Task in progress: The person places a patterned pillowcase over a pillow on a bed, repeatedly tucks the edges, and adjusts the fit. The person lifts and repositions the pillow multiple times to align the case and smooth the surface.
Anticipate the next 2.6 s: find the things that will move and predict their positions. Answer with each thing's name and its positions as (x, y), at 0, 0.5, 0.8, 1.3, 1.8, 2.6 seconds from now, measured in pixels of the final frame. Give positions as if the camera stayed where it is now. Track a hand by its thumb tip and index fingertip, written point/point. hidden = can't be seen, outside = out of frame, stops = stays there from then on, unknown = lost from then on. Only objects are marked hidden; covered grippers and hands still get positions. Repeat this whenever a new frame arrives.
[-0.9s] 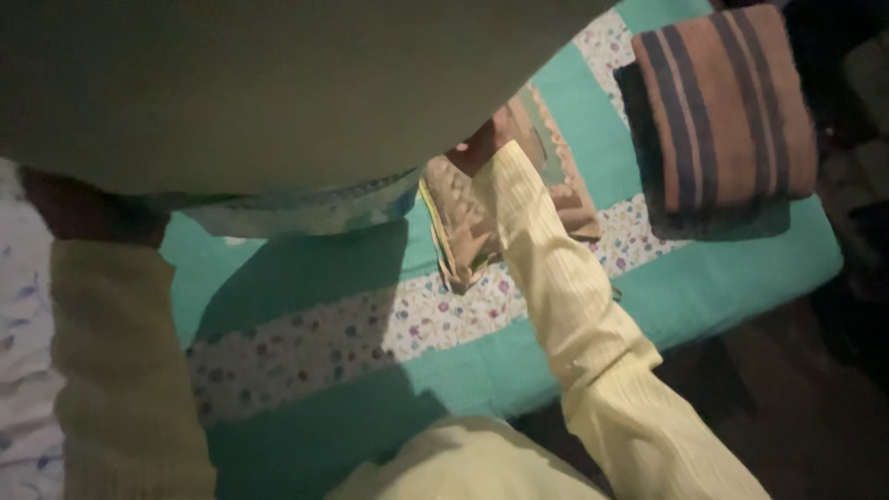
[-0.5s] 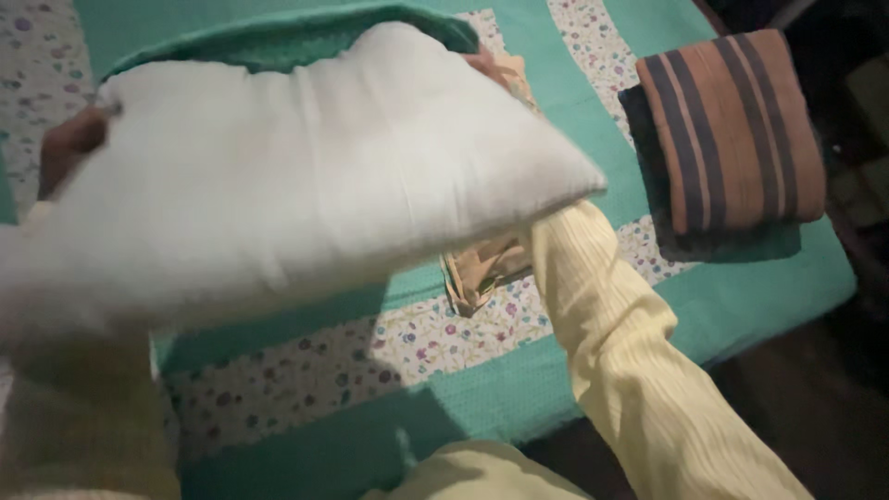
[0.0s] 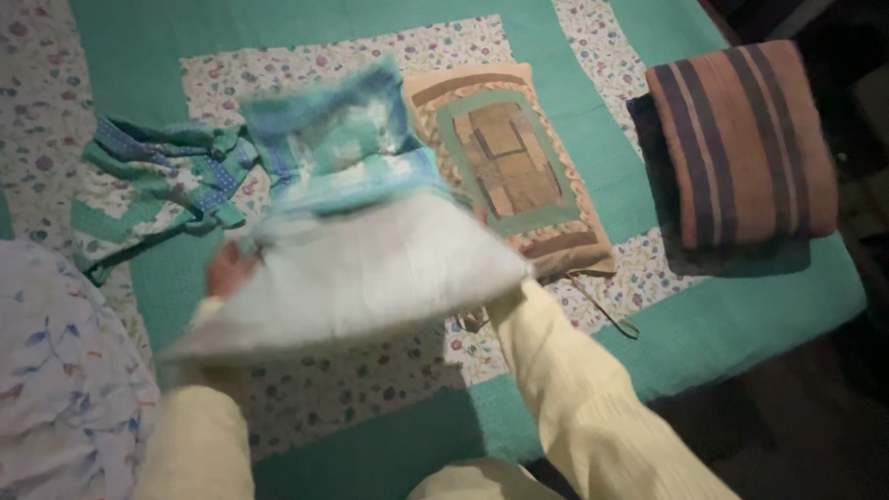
plain gray pillow: (361, 278) (398, 384) (409, 386) (418, 391) (430, 384) (414, 418)
teal floral pillowcase with blue border: (340, 139) (359, 209) (359, 219) (370, 219) (360, 250) (344, 294)
left hand: (262, 257)/(252, 245) (310, 359)/(296, 353) (314, 370)/(298, 357) (308, 362)/(310, 358) (332, 410)/(319, 404) (440, 336)/(436, 319)
right hand: (463, 257)/(463, 259) (468, 299)/(478, 288) (353, 409)/(349, 364) (338, 368)/(344, 353) (336, 342)/(343, 331) (420, 385)/(452, 345)

